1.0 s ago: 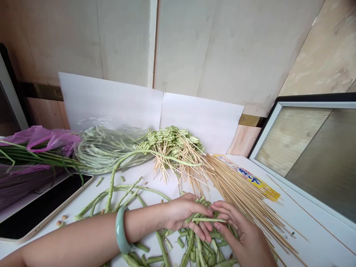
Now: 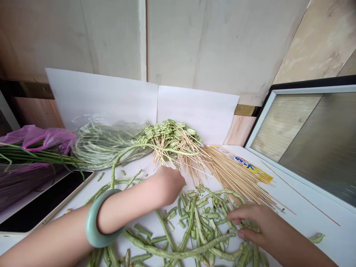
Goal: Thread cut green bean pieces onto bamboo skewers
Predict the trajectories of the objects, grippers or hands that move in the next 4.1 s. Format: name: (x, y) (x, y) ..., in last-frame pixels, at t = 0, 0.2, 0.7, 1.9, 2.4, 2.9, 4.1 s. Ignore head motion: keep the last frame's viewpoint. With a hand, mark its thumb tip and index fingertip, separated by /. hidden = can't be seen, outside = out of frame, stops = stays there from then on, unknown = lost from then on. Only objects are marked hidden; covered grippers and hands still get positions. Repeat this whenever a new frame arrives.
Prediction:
long green bean: (184, 254) (192, 253) (233, 192) (198, 234) (213, 232) (231, 230) (218, 242)
right hand: (236, 226)/(227, 224) (233, 237)/(226, 240) (232, 197)/(227, 191) (221, 219)/(225, 237) unknown

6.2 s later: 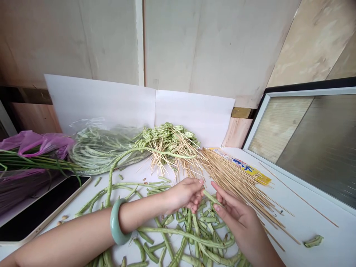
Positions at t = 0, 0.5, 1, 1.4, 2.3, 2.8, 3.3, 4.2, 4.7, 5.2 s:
long green bean: (214, 244) (214, 245) (206, 246) (206, 239) (200, 240) (222, 260) (217, 238) (213, 242) (218, 217) (229, 216)
bunch of snapped green bean pieces: (202, 191) (208, 197) (216, 205) (198, 196) (204, 218) (211, 243) (197, 191) (208, 202) (210, 213) (198, 191)
left hand: (208, 177)/(204, 194) (219, 210)/(205, 214) (219, 199)/(207, 212) (205, 179)/(207, 199) (223, 204)/(209, 214) (229, 239)/(194, 231) (201, 179)/(202, 196) (225, 205)/(208, 216) (225, 228)/(197, 223) (205, 181)/(202, 194)
right hand: (215, 203)/(209, 187) (209, 207)/(213, 212) (228, 199)/(227, 218) (219, 200)/(207, 189) (208, 206)/(211, 204) (234, 217)/(240, 239) (217, 201)/(211, 187) (206, 210)/(211, 209) (223, 224)/(230, 244) (221, 198)/(210, 196)

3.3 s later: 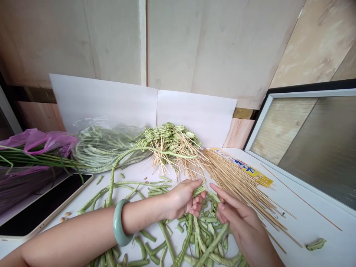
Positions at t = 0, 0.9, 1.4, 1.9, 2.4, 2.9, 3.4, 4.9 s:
long green bean: (218, 238) (214, 242) (219, 217) (230, 216) (211, 211) (215, 212) hidden (215, 219)
bunch of snapped green bean pieces: (198, 191) (209, 201) (211, 212) (199, 190) (209, 198) (204, 204) (207, 233) (206, 208)
left hand: (203, 179)/(203, 195) (227, 205)/(209, 215) (226, 227)/(198, 222) (206, 181)/(203, 194) (218, 195)/(208, 213) (226, 223)/(205, 221) (221, 254)/(199, 251) (230, 232)/(207, 225)
right hand: (218, 201)/(212, 187) (207, 210)/(212, 209) (224, 223)/(230, 244) (222, 198)/(211, 196) (210, 210)/(216, 199) (205, 216)/(215, 225) (232, 227)/(247, 258) (205, 217)/(215, 201)

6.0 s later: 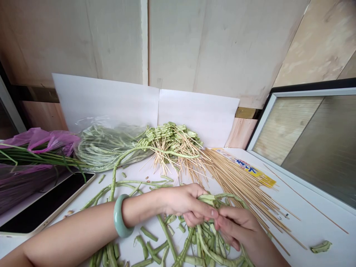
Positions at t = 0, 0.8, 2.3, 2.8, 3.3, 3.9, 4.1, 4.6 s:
long green bean: (218, 215) (240, 224) hidden (226, 202) (217, 211) (223, 218) (224, 219) (227, 223)
bunch of snapped green bean pieces: (207, 200) (201, 189) (201, 248) (201, 186) (206, 196) (209, 204) (207, 225) (211, 209)
left hand: (229, 219)/(209, 224) (211, 179)/(205, 191) outside/(202, 259) (211, 185)/(204, 190) (219, 206)/(215, 211) (212, 214)/(209, 216) (200, 227)/(198, 227) (221, 231)/(212, 227)
right hand: (214, 215)/(214, 235) (228, 199)/(211, 194) unknown

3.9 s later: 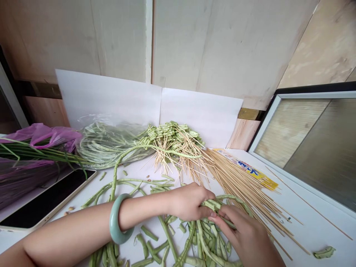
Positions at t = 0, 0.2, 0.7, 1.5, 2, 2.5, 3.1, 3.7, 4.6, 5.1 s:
long green bean: (225, 220) (226, 221) (230, 226) (214, 209) (214, 212) hidden hidden hidden hidden hidden
curved long green bean: (189, 243) (189, 243) (189, 243) (189, 243) (189, 243) (189, 243) (189, 243) outside (177, 256) (190, 242)
bunch of snapped green bean pieces: (211, 205) (209, 226) (214, 210) (207, 192) (211, 203) (198, 204) (162, 219) (129, 233) (123, 246) (123, 246)
left hand: (215, 216)/(211, 217) (202, 228)/(200, 229) (224, 233)/(215, 229) (224, 201)/(218, 210) (212, 214)/(209, 212) (193, 212)/(192, 208) (155, 220)/(163, 216) (128, 237)/(145, 221) (108, 193)/(117, 190) (129, 244)/(143, 243)
right hand: (216, 213)/(220, 223) (210, 225)/(209, 240) (227, 209)/(226, 226) (219, 207)/(219, 201) (219, 214)/(213, 218) (221, 218)/(222, 230) (239, 222)/(219, 222) (221, 239)/(193, 223) (246, 211)/(239, 199) (251, 204)/(248, 201)

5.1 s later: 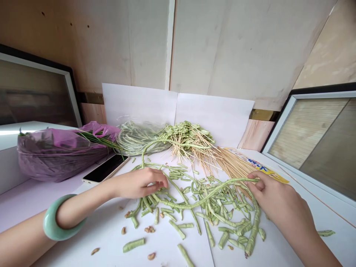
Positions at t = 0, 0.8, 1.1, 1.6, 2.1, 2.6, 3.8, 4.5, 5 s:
curved long green bean: (200, 202) (281, 236) (285, 224) (289, 221) (293, 219) (232, 199) (239, 193) (231, 207) (255, 223)
few short green bean pieces: hidden hidden hidden hidden hidden hidden (210, 182) (221, 204) (212, 207)
left hand: (162, 190)/(169, 193) (196, 199)/(187, 200) (205, 212)/(191, 209) unknown
right hand: (250, 183)/(249, 182) (201, 207)/(195, 204) (205, 212)/(210, 223) unknown

